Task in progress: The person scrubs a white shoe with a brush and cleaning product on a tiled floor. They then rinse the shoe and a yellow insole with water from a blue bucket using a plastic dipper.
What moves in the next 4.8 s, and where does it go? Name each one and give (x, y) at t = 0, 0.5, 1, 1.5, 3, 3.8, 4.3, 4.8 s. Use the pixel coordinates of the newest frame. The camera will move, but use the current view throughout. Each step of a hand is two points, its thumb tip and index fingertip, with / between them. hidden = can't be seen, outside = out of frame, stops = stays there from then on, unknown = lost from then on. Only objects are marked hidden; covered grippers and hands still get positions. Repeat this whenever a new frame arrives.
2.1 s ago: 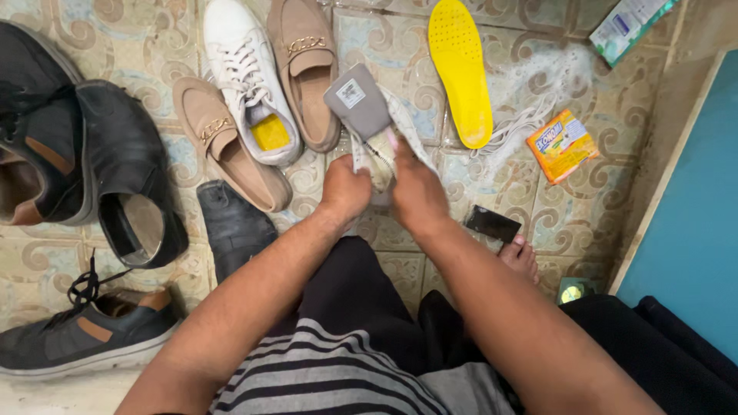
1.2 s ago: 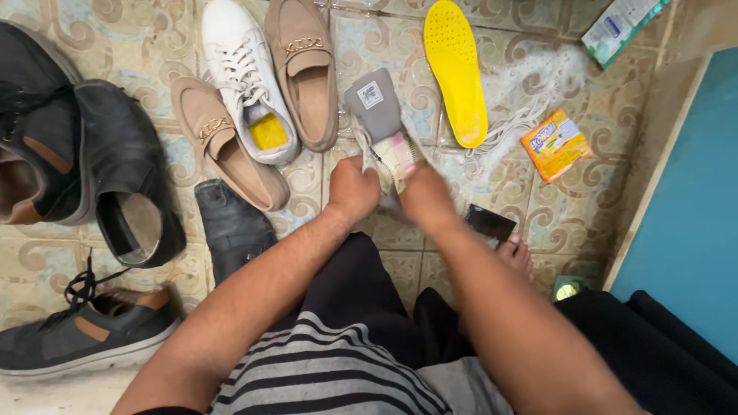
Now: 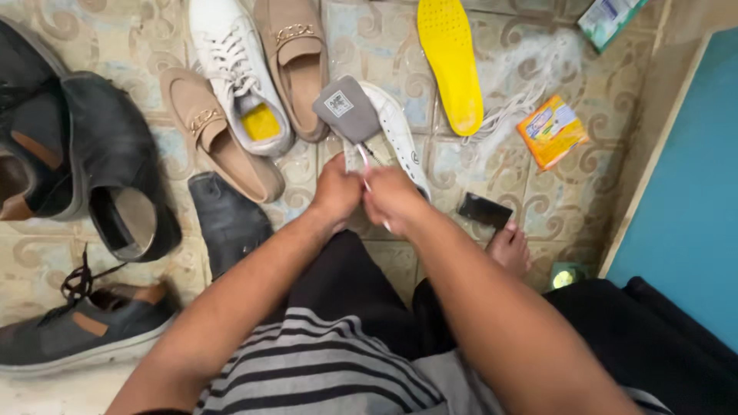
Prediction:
white sneaker without laces: (375, 141) (377, 145) (380, 147) (369, 132) (377, 140) (388, 149) stops
pink and white toothbrush: (370, 175) (373, 192) (447, 218) (533, 161) stops
black scrub brush: (484, 211) (484, 211) (474, 208) (466, 205) (384, 189) (384, 179) (385, 174) (381, 179)
left hand: (356, 180)/(365, 165) (354, 164)/(365, 164) (351, 156)/(353, 151) (352, 164)/(349, 152) (357, 179)/(372, 163) (360, 188)/(376, 179) (362, 201)/(379, 193) (364, 196)/(379, 191)
right hand: (365, 168)/(361, 182) (379, 206)/(374, 213) (456, 220)/(446, 229) (468, 226)/(468, 188) (365, 200)/(366, 178) (382, 172)/(397, 148) (377, 171)/(387, 154) (372, 184)/(384, 170)

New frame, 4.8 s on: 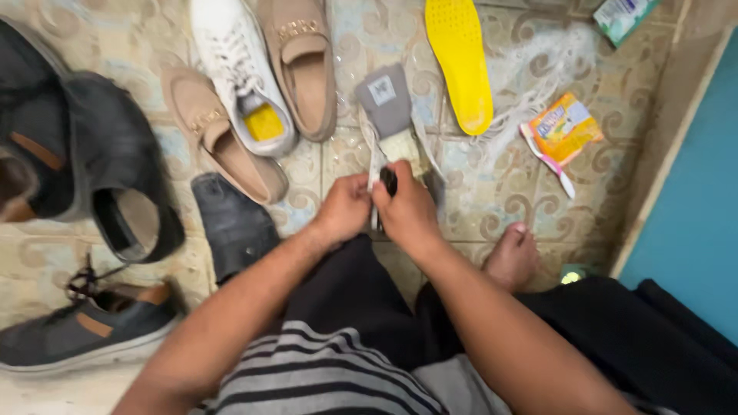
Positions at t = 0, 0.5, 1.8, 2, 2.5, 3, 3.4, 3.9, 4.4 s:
white sneaker without laces: (398, 144) (399, 131) (380, 126) (381, 134) (395, 138) (403, 153) (410, 168) (394, 146) (407, 147)
black scrub brush: (389, 182) (411, 142) (447, 160) (434, 141) (389, 151) (392, 176) (398, 172) (405, 175) (391, 152)
beige loafer with gold chain: (297, 60) (297, 60) (297, 60) (297, 60) (281, 51) (254, 15) stops
left hand: (371, 198)/(386, 192) (372, 190)/(385, 189) (382, 181)/(392, 160) (392, 189)/(397, 179) (385, 166)/(391, 167) (375, 181)/(385, 172) (388, 185)/(400, 185) (372, 189)/(384, 174) (367, 189)/(382, 177)
right hand: (379, 186)/(392, 172) (401, 132)/(414, 128) (442, 137)/(442, 138) (436, 136)/(433, 121) (392, 154)/(399, 149) (386, 185)/(393, 158) (380, 174)/(383, 153) (393, 183)/(398, 161) (383, 164)/(387, 148)

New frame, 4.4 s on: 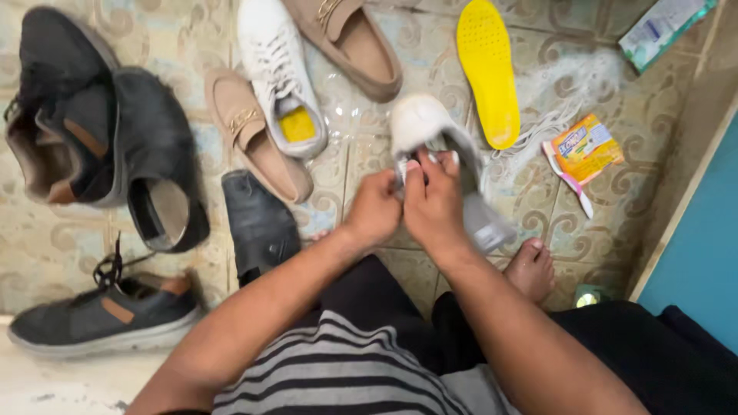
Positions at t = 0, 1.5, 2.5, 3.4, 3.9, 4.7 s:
white sneaker without laces: (438, 159) (414, 166) (413, 142) (409, 159) (429, 162) (413, 205)
black scrub brush: (424, 164) (406, 175) (392, 154) (423, 205) (442, 209) (471, 214)
left hand: (397, 197)/(412, 187) (380, 180)/(380, 179) (377, 171)/(384, 161) (376, 184)/(386, 165) (399, 184)/(402, 172) (384, 185)/(387, 176)
right hand: (416, 175)/(420, 160) (398, 186)/(398, 165) (381, 176)/(381, 141) (414, 206)/(410, 191) (406, 180)/(409, 161) (479, 199)/(464, 207)

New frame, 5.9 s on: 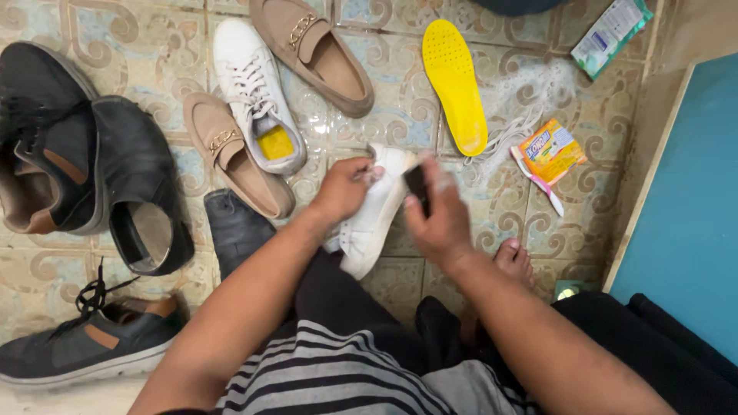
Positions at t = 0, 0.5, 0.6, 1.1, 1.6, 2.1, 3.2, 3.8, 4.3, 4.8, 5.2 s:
white sneaker without laces: (375, 210) (374, 204) (372, 202) (373, 201) (368, 187) (369, 191) (374, 199) (374, 202) (380, 198) (385, 190) (379, 195)
black scrub brush: (417, 188) (410, 126) (406, 150) (406, 146) (403, 153) (392, 145) (398, 151) (395, 153) (398, 157) (385, 206) (410, 157)
left hand: (380, 173)/(380, 169) (367, 183)/(373, 183) (362, 183)/(367, 183) (359, 181)/(360, 181) (382, 223)/(337, 152) (376, 237)/(340, 168) (381, 246)/(356, 185) (381, 246)/(357, 184) stops
right hand: (408, 201)/(422, 162) (401, 138)/(412, 111) (394, 164)/(403, 131) (399, 163)/(408, 133) (400, 157)/(409, 131) (383, 162)/(385, 137) (378, 180)/(384, 156) (382, 172)/(385, 158) (397, 163)/(404, 137) (390, 215)/(382, 179) (398, 173)/(406, 154)

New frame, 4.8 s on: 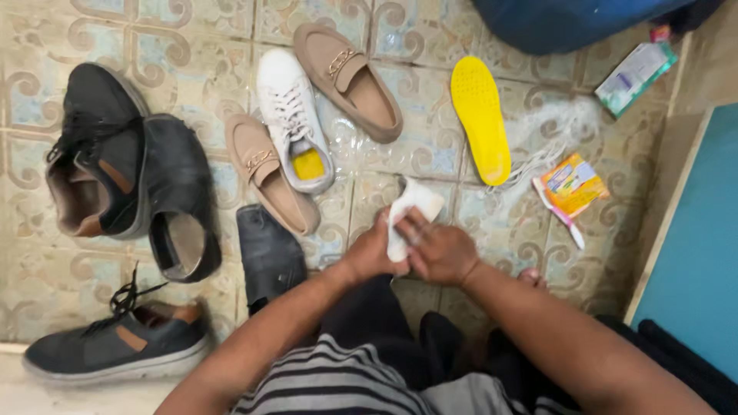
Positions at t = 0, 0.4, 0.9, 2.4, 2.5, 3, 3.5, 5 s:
white sneaker without laces: (412, 213) (406, 218) (408, 213) (391, 237) (392, 236) (393, 244) (412, 196) (393, 211)
black scrub brush: (412, 228) (438, 184) (413, 228) (391, 209) (400, 196) (398, 199) (393, 228) (418, 212)
left hand: (406, 266)/(390, 201) (404, 263)/(389, 202) (403, 261)/(388, 200) (359, 201)/(385, 231) (364, 201)/(384, 227) (382, 235)/(391, 235) (389, 188)/(398, 201) (404, 261)/(373, 190)
right hand: (416, 237)/(410, 202) (426, 198)/(434, 180) (413, 242)/(406, 211) (388, 241)/(387, 211) (386, 232)/(392, 196) (392, 219)/(398, 180) (389, 249)/(384, 213) (406, 226)/(411, 189)

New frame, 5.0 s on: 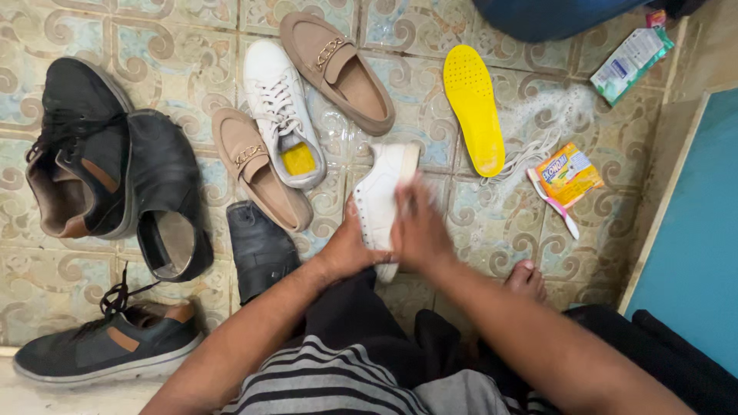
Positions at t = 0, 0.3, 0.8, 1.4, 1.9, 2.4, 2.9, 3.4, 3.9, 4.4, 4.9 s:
white sneaker without laces: (384, 205) (385, 205) (384, 200) (388, 203) (386, 209) (404, 200) (395, 210) (403, 175) (409, 182) (431, 202) (437, 158)
black scrub brush: (409, 205) (412, 130) (396, 223) (377, 243) (406, 149) (384, 229) (429, 146) (485, 156) (442, 182) (468, 162) (549, 124)
left hand: (396, 256)/(363, 184) (400, 249)/(367, 177) (389, 252)/(359, 184) (373, 216)/(381, 206) (373, 212)/(376, 211) (372, 224)/(382, 224) (390, 237)/(393, 223) (394, 181)/(397, 171) (359, 234)/(395, 199) (428, 196)/(444, 175) (398, 173)/(395, 157)
right hand: (398, 220)/(402, 181) (401, 148)/(407, 113) (393, 242)/(386, 218) (389, 271)/(367, 239) (402, 170)/(397, 138) (392, 258)/(372, 228) (420, 158)/(427, 124) (480, 147)/(491, 128) (432, 193)/(447, 154) (459, 162)/(462, 141) (529, 135)/(537, 103)

